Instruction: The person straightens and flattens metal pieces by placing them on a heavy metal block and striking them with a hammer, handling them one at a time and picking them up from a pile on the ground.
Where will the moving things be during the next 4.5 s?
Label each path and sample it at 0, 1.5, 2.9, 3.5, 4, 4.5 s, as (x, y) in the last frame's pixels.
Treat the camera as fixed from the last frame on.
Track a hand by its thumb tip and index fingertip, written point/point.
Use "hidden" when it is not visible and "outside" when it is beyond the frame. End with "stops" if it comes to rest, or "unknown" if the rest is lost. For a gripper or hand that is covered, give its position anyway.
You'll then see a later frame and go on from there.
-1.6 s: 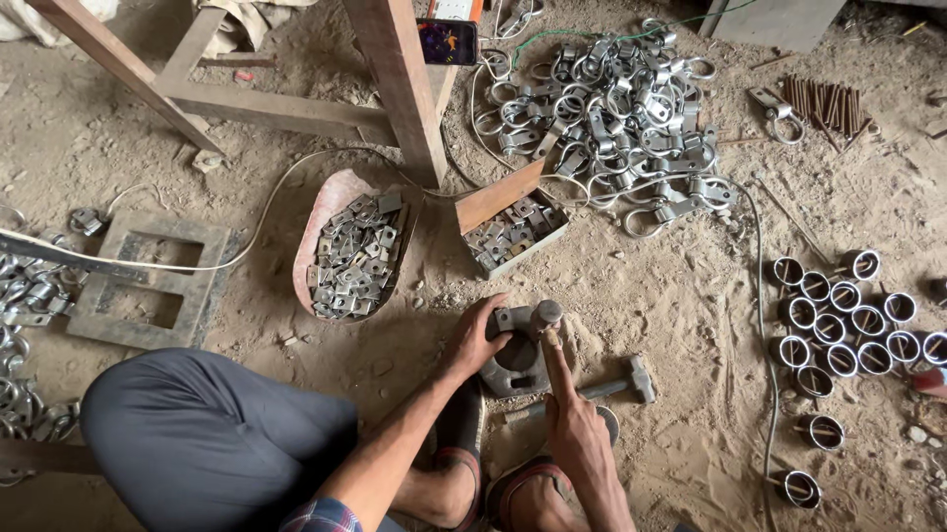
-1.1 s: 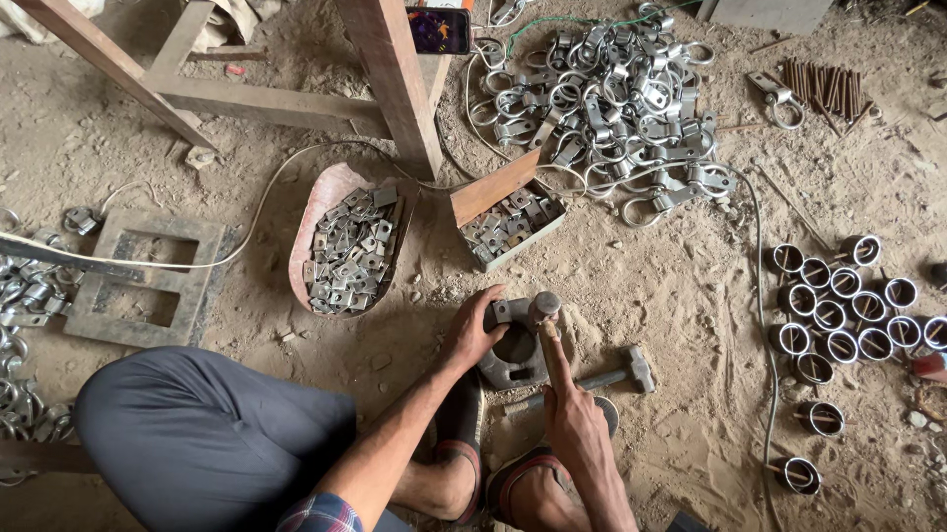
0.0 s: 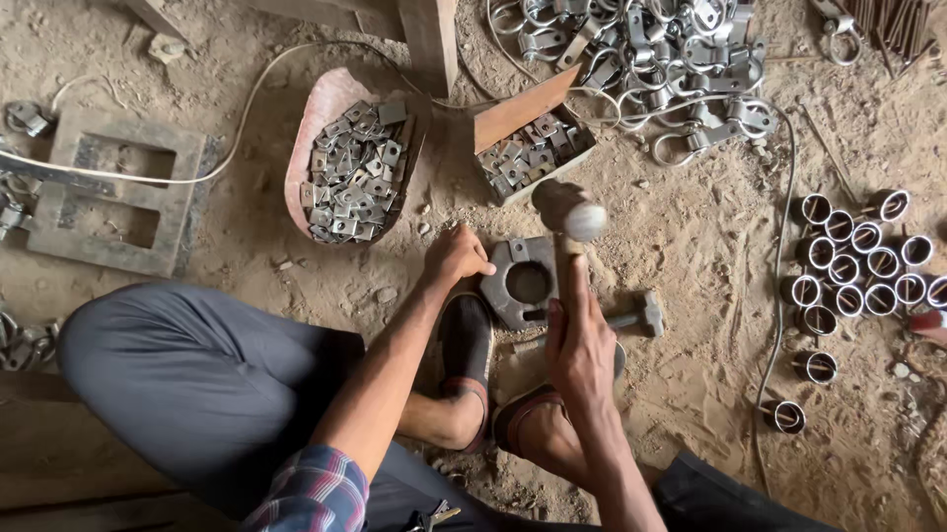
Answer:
wooden-handled hammer: (573, 266) (570, 285) (571, 277) (560, 289) stops
left hand: (493, 272)/(483, 262) (503, 270)/(482, 237) (498, 279)/(491, 240) (505, 270)/(490, 226) (518, 258)/(512, 228) (511, 262)/(504, 231)
right hand: (559, 304)/(582, 261) (569, 319)/(589, 274) (563, 320)/(584, 274) (552, 324)/(569, 279) stops

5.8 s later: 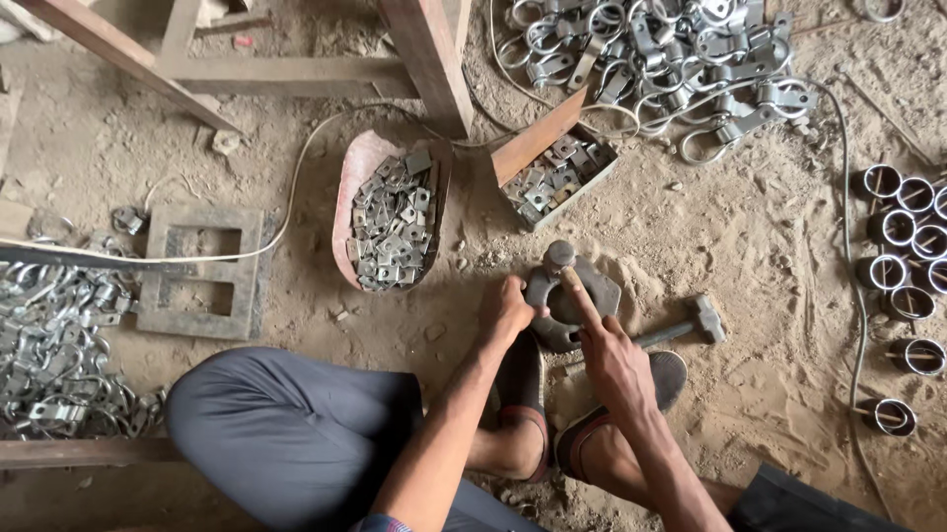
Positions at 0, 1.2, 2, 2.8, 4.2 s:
wooden-handled hammer: (580, 297) (598, 324) (597, 306) (574, 294) (579, 331)
flat metal plate with hole: (539, 285) (550, 279) (549, 268) (540, 267) hidden
left hand: (547, 311)/(521, 287) (544, 287)/(543, 266) (545, 286)/(535, 240) (512, 265)/(509, 242) (503, 213)/(506, 183)
right hand: (584, 336)/(585, 284) (595, 359)/(598, 307) (594, 342)/(600, 293) (575, 325)/(577, 278) (585, 368)/(580, 316)

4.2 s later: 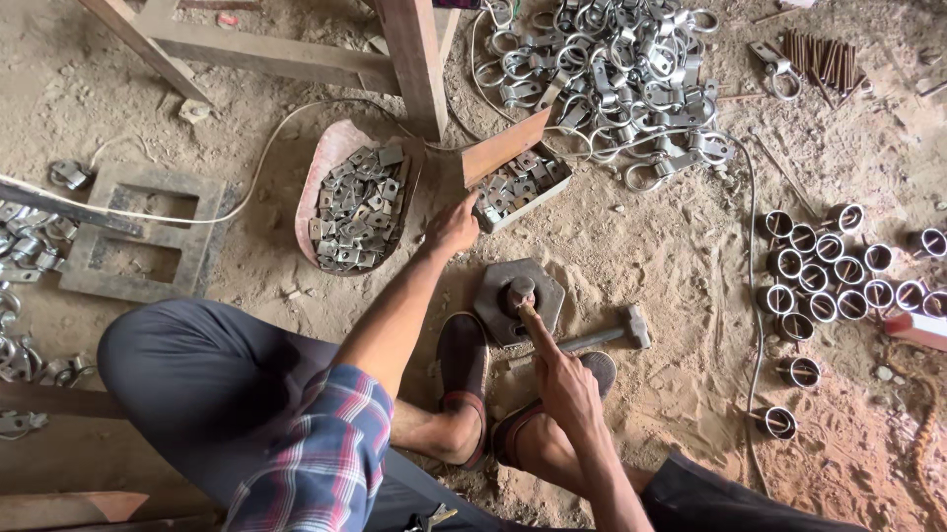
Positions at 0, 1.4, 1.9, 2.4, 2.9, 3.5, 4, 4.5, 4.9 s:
wooden-handled hammer: (534, 324) (539, 321) (544, 324) (533, 324) (535, 323) (578, 309) (578, 308) (570, 285) (539, 284)
flat metal plate with hole: hidden hidden hidden (355, 229) (404, 199) (524, 266) (526, 266) (513, 260) (513, 260)
left hand: (469, 215)/(474, 188) (477, 226)/(496, 221) (459, 185)/(475, 185) (358, 237)/(353, 221) (408, 203)/(409, 193) (512, 263)/(518, 248) (507, 258)/(512, 231) (463, 250)/(455, 214) (449, 251)/(447, 215)
right hand: (538, 359)/(536, 310) (541, 349)/(539, 306) (545, 349)/(543, 305) (536, 356)/(530, 310) (537, 358)/(537, 312) (583, 345)/(582, 298) (577, 344)/(582, 301) (567, 320)/(573, 280) (545, 306)/(549, 265)

